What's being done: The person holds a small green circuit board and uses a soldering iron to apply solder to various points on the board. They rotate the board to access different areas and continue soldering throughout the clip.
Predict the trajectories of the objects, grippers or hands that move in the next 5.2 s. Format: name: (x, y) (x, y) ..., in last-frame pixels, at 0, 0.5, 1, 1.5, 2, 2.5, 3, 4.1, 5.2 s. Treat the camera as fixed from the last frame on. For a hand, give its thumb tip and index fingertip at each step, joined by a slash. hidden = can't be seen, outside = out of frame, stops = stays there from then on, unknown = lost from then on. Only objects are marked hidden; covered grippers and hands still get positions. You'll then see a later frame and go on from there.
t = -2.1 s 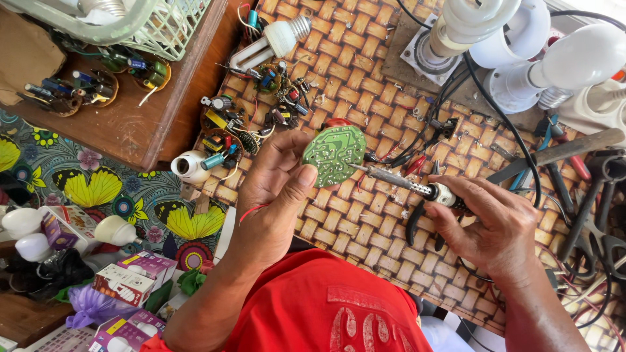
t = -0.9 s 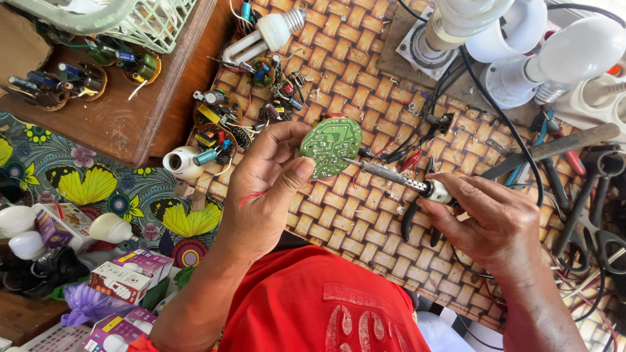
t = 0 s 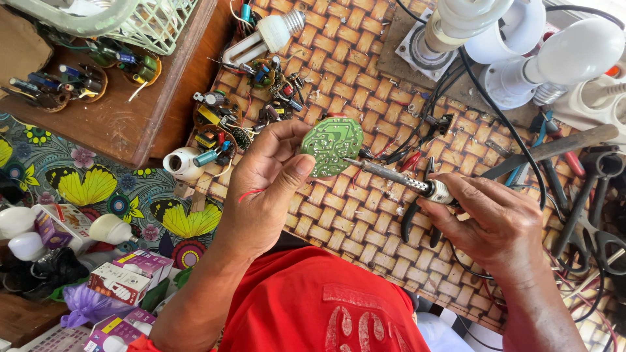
round green circuit board: (333, 146) (334, 145) (335, 145) (335, 144) (334, 141) (338, 142) (338, 140) (343, 146) (344, 154)
left hand: (308, 161)/(311, 132) (310, 159)/(311, 130) (310, 157)/(312, 128) (311, 156)/(314, 128) (310, 155)/(313, 126) (315, 158)/(315, 130) (315, 152)/(317, 127) (318, 149)/(330, 131) (321, 151)/(333, 141)

